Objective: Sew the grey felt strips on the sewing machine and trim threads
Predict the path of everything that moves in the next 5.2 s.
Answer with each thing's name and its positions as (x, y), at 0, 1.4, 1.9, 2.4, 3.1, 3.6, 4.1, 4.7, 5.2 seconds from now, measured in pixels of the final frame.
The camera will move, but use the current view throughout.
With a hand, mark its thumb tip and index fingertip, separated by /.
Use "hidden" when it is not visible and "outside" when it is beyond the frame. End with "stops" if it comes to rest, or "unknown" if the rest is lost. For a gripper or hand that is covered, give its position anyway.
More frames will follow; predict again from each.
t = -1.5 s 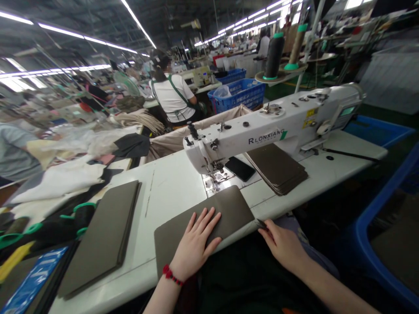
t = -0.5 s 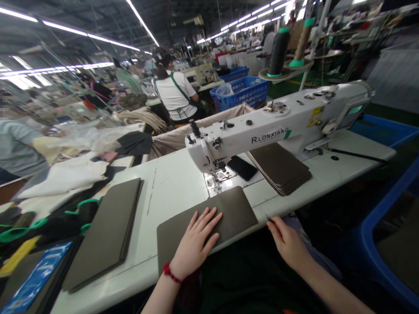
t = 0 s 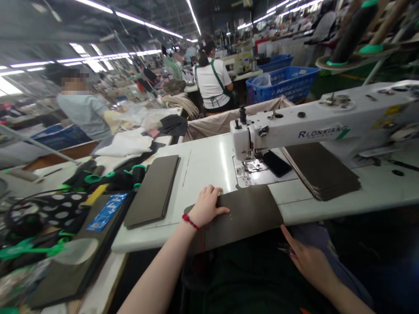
grey felt strip: (233, 216) (156, 187) (152, 192) stops
grey felt strip: (319, 168) (317, 168) (239, 219) (233, 208) (239, 211) (238, 208) (239, 202) (235, 190) (232, 176)
thread snips: (285, 249) (320, 200) hidden hidden hidden hidden hidden hidden hidden
left hand: (229, 209)/(224, 193) (167, 185)/(153, 174) (256, 232)/(260, 205) (239, 203)/(241, 184) (244, 198)/(247, 179) (243, 196)/(246, 178) (238, 191)/(242, 177) stops
right hand: (295, 252)/(282, 230) (323, 202)/(317, 192) (241, 263)/(238, 256) (257, 186)/(247, 176) stops

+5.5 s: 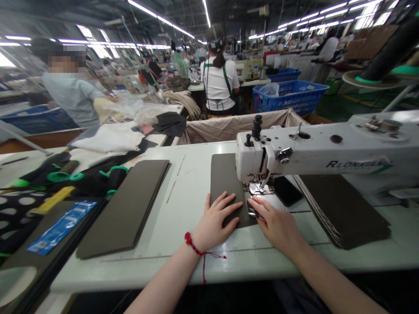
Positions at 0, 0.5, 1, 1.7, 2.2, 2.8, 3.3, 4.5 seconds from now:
grey felt strip: (230, 187) (228, 175) (226, 167) (226, 166) (227, 168) (205, 231) (207, 265) (234, 268)
left hand: (237, 219)/(244, 204) (235, 215)/(240, 198) (238, 214)/(237, 193) (237, 213)/(237, 193) (237, 214)/(237, 194) (215, 209)/(212, 195) (214, 269)/(234, 261) (242, 278)/(254, 269)
right hand: (263, 216)/(250, 200) (263, 216)/(250, 200) (263, 217)/(250, 200) (263, 216)/(250, 200) (261, 216)/(251, 201) (263, 216)/(256, 205) (297, 303)/(292, 310) (302, 284)/(301, 287)

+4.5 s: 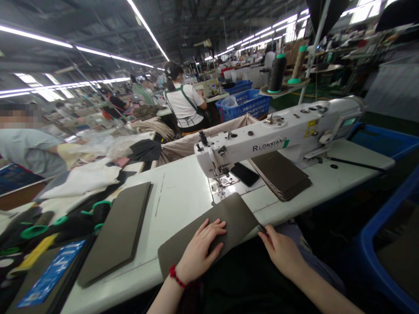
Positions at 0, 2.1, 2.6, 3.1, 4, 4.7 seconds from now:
grey felt strip: (208, 235) (133, 219) (117, 229) stops
grey felt strip: (280, 172) (280, 172) (280, 172) (271, 190) (222, 235) (225, 234)
thread snips: (263, 229) (295, 213) (284, 221) (270, 231) (228, 203) (228, 203)
left hand: (220, 243)/(227, 234) (126, 212)/(123, 210) (124, 214)/(112, 211) (166, 216)/(159, 200) (213, 221)/(214, 204) (214, 217)/(216, 201)
right hand: (263, 234)/(265, 238) (287, 217)/(282, 207) unknown

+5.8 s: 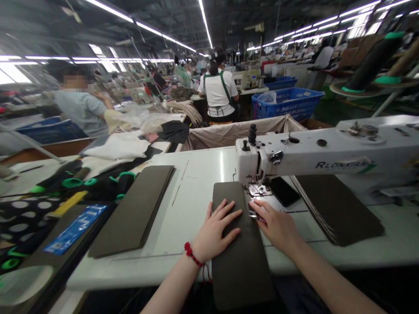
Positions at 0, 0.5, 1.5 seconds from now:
grey felt strip: (237, 234) (236, 219) (229, 183)

